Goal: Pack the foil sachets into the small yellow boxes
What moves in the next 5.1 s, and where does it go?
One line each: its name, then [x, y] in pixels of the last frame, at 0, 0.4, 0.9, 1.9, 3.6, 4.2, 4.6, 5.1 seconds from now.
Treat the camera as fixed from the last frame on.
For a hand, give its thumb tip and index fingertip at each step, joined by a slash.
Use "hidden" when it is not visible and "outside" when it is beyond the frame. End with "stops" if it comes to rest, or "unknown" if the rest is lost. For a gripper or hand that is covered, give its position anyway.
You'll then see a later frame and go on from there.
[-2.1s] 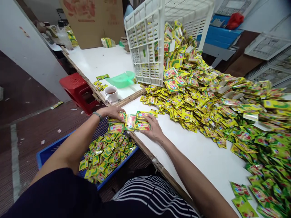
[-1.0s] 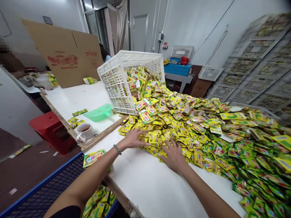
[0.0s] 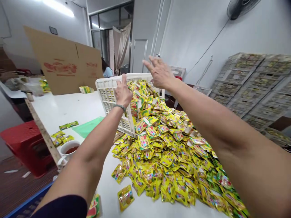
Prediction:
white plastic crate: [130, 100] [133, 98] [147, 97] [139, 97] [167, 103] stops
left hand: [132, 88]/[124, 75] [125, 97]/[121, 80] [145, 137]/[125, 123] [133, 124]/[121, 112] [147, 131]/[143, 115] outside outside outside/[187, 210]
right hand: [149, 79]/[144, 63] [136, 84]/[136, 76] [169, 91]/[165, 95] [154, 82]/[151, 76] outside/[202, 216] outside outside outside

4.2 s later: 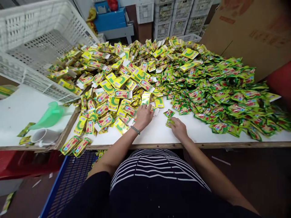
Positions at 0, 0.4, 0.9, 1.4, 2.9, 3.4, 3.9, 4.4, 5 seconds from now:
small yellow box: hidden hidden [134, 133] [134, 133] [134, 129] [144, 126] [146, 130] [146, 130] [144, 130]
green foil sachet: [170, 122] [179, 119] [169, 125] [169, 123] hidden [149, 110] [149, 114] [145, 118] hidden
left hand: [154, 111]/[151, 107] [155, 120]/[155, 109] [127, 114]/[127, 113] [136, 100]/[138, 99] [130, 119]/[134, 119] [142, 124]/[143, 122] [144, 123]/[145, 121] [142, 124]/[146, 124] [144, 124]/[145, 122]
right hand: [169, 123]/[168, 119] [176, 119]/[176, 114] [168, 124]/[168, 121] [168, 125]/[171, 116] [145, 111]/[151, 113] [150, 109]/[151, 106] [151, 112]/[148, 112] [148, 117]/[146, 117] [145, 121]/[144, 121]

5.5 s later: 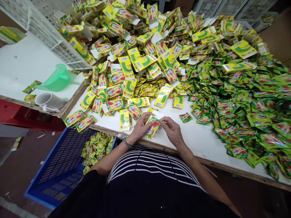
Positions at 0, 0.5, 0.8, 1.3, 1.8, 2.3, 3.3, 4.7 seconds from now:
small yellow box: hidden hidden hidden hidden [144, 125] [159, 115] [160, 120] [160, 125]
yellow foil sachet: [152, 111] [152, 111] [152, 111] [152, 111] [153, 113] [193, 113] [176, 115] [168, 119]
left hand: [157, 121]/[155, 115] [157, 125]/[154, 118] [158, 127]/[158, 120] [154, 122]/[155, 117] unknown
right hand: [161, 122]/[160, 123] [159, 124]/[156, 122] [159, 123]/[159, 122] [157, 127]/[154, 121] [151, 111]/[156, 106] [189, 112]/[191, 114] [176, 115]/[178, 113] [178, 113]/[183, 116]

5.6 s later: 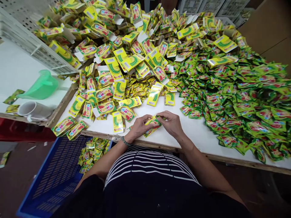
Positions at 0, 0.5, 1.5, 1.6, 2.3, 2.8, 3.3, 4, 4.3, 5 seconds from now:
small yellow box: [152, 125] [149, 126] [148, 127] [147, 127] [148, 127] [149, 128] [149, 130] [149, 133] [149, 133] [144, 131]
left hand: [157, 124]/[154, 120] [153, 122]/[151, 119] [147, 119]/[143, 115] [147, 119]/[144, 115] [147, 120]/[148, 117] [148, 122]/[145, 115] [148, 124]/[147, 117] [150, 128]/[151, 122] [150, 128]/[149, 122] [146, 126]/[140, 117]
right hand: [157, 117]/[156, 115] [153, 121]/[152, 112] [150, 120]/[148, 119] [150, 120]/[148, 119] [154, 123]/[150, 120] [148, 124]/[146, 115] [153, 123]/[150, 121] [156, 126]/[154, 125] [154, 125]/[152, 124] [150, 127]/[144, 121]

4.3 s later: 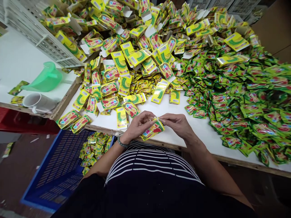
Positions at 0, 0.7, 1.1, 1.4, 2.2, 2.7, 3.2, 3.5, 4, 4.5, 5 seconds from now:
small yellow box: [153, 129] [148, 126] [145, 125] [139, 127] hidden hidden hidden hidden hidden hidden hidden
small yellow box: [131, 109] [131, 109] [131, 109] [131, 109] [150, 125] [150, 123] [157, 119] [158, 120] [155, 119] [153, 123] [157, 124]
yellow foil sachet: hidden hidden hidden hidden hidden hidden [169, 107] [163, 112] [165, 112] [161, 113] [164, 115]
green foil sachet: hidden hidden hidden hidden [168, 115] [172, 123] [172, 123] [172, 123] [172, 123] [172, 123] [173, 120]
left hand: [156, 124]/[155, 118] [152, 122]/[146, 113] [149, 119]/[144, 111] [139, 119]/[136, 111] [146, 128]/[153, 122] [154, 122]/[145, 113] [158, 127]/[154, 114] [160, 119]/[155, 115] [158, 116]/[153, 115] [158, 118]/[158, 118] [163, 119]/[159, 117]
right hand: [160, 121]/[157, 120] [156, 123]/[149, 116] [151, 124]/[147, 114] [146, 126]/[141, 117] [172, 118]/[170, 113] [149, 91]/[145, 91] [172, 106]/[172, 103] [168, 111]/[168, 109] [169, 112]/[169, 111] [164, 114]/[163, 114] [171, 121]/[176, 119]

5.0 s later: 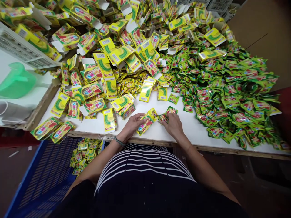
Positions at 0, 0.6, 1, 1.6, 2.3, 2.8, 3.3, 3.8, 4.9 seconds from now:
small yellow box: [145, 125] [143, 125] [142, 127] [143, 125] [139, 126] [141, 127] [138, 120] [138, 125] [130, 127]
green foil sachet: [163, 118] [168, 116] [158, 119] [152, 117] [147, 115] hidden hidden hidden hidden
left hand: [151, 119]/[148, 116] [148, 121]/[146, 118] [147, 124]/[148, 120] [149, 126]/[150, 116] [145, 122]/[146, 114] [147, 124]/[146, 116] [140, 116]/[136, 107] [141, 120]/[138, 113] [132, 119]/[133, 113]
right hand: [161, 120]/[165, 117] [164, 118]/[164, 116] [155, 123]/[153, 123] [149, 118]/[149, 117] [149, 113]/[149, 114] [146, 119]/[144, 121] unknown

